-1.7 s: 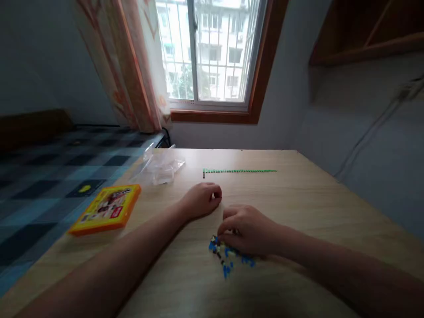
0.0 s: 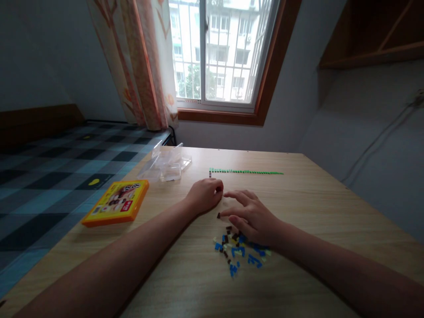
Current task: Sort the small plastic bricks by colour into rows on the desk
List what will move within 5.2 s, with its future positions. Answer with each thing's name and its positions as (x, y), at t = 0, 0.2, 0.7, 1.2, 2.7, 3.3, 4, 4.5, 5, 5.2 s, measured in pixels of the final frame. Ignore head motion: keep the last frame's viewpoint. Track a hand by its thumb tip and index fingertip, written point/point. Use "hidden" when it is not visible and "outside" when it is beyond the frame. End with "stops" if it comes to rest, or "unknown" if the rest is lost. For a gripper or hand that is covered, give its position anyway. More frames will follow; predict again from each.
small brown brick: (219, 216) (219, 215) (219, 215) (219, 215) (224, 206) (222, 196) (220, 187) (220, 187) hidden hidden
small brown brick: hidden hidden (228, 229) (223, 221) (226, 211) (225, 203) hidden hidden hidden hidden
left hand: (220, 192)/(221, 193) (220, 193)/(221, 194) (219, 193)/(221, 194) (219, 190)/(219, 191) (228, 198)/(218, 197) (227, 199)/(216, 199) (244, 230)/(227, 217) (238, 220)/(223, 213) (240, 212)/(224, 210) (240, 209)/(225, 206)
right hand: (230, 219)/(221, 219) (232, 235)/(227, 237) (233, 235)/(228, 236) (233, 216)/(224, 220) (243, 201)/(235, 203) (252, 228)/(258, 225) (255, 236)/(264, 224) (248, 226)/(263, 221) (244, 219)/(261, 219) (243, 222)/(259, 220)

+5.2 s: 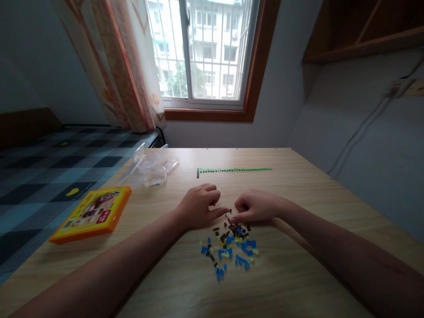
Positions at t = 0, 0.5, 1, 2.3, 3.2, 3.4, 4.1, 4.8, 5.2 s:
small brown brick: hidden hidden hidden (206, 188) (204, 184) (204, 180) (201, 177) stops
left hand: (228, 210)/(214, 208) (217, 191)/(205, 201) (210, 183)/(203, 197) (198, 175)/(193, 193) (186, 171)/(188, 189) (186, 171)/(189, 190) (187, 171)/(189, 190) stops
right hand: (232, 223)/(249, 219) (229, 211)/(247, 211) (235, 181)/(241, 190) (209, 187)/(208, 189) (207, 183)/(206, 186) (207, 178)/(204, 179) (208, 180)/(200, 179) stops

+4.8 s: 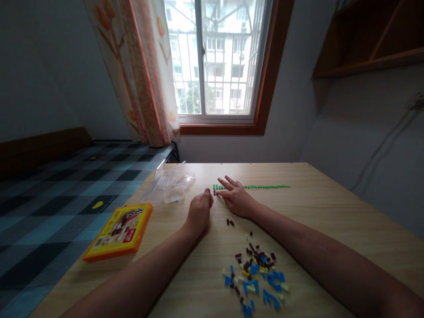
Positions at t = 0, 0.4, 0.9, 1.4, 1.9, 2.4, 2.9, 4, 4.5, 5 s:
small brown brick: (228, 222) (228, 222) (228, 222) (228, 222) (223, 202) (222, 199) (220, 193) stops
small brown brick: (232, 223) (232, 223) (232, 223) (232, 223) (232, 223) (232, 223) (232, 223) (231, 223) (227, 196) (223, 193)
right hand: (224, 198)/(215, 196) (224, 197)/(216, 196) (225, 197)/(216, 195) (226, 219)/(229, 217) (224, 200)/(225, 199) (224, 200)/(224, 201) (223, 195)/(222, 196) (233, 223)/(241, 213) (230, 195)/(227, 197) (227, 194)/(222, 194)

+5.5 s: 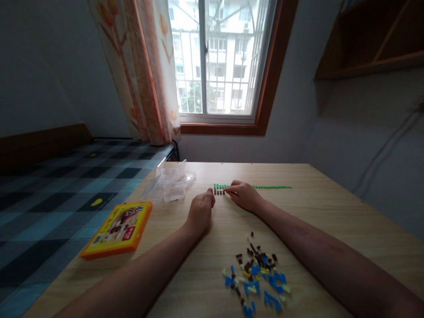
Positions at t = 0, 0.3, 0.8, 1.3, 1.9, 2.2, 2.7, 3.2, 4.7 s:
left hand: (212, 189)/(211, 207) (214, 189)/(212, 208) (233, 206)/(218, 216) (237, 240)/(232, 235) (235, 237)/(230, 234) (237, 232)/(230, 231) (237, 227)/(229, 230) stops
right hand: (228, 192)/(223, 193) (230, 190)/(227, 191) (259, 219)/(254, 214) (273, 251)/(268, 248) (273, 246)/(269, 248) (269, 227)/(266, 227) (246, 210)/(244, 211) (255, 216)/(252, 218) (270, 220)/(267, 222)

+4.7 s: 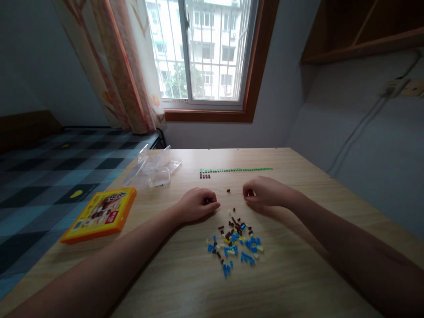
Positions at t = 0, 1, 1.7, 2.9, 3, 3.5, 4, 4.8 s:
tiny brown brick: (234, 209) (234, 209) (234, 209) (234, 209) (234, 209) (229, 206) (220, 202) hidden
left hand: (219, 205)/(212, 210) (219, 205)/(212, 209) (226, 225)/(212, 223) (222, 208)/(227, 206) (222, 209)/(232, 205) (218, 210)/(231, 208) (217, 203)/(220, 202) (216, 200)/(218, 202)
right hand: (250, 199)/(248, 200) (242, 186)/(241, 187) (240, 223)/(251, 217) (243, 183)/(243, 183) (243, 184)/(239, 183) (238, 190)/(233, 188) (234, 194)/(226, 189) (217, 179)/(215, 180)

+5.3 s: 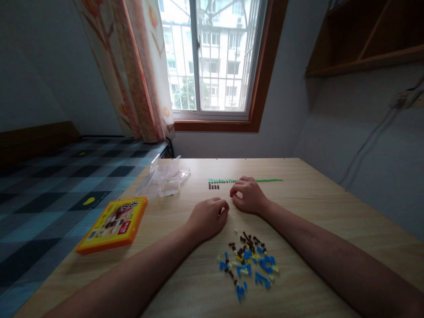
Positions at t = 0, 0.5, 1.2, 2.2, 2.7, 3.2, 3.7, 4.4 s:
small brown brick: (231, 196) (224, 192) (221, 188) stops
small brown brick: hidden hidden hidden hidden hidden (246, 200) (233, 192) (225, 187)
right hand: (234, 196)/(232, 197) (229, 196)/(223, 193) (227, 194)/(221, 188) (227, 193)/(221, 189) (233, 183)/(228, 174) (250, 200)/(248, 200) (239, 190)/(232, 191) (229, 189)/(227, 190)

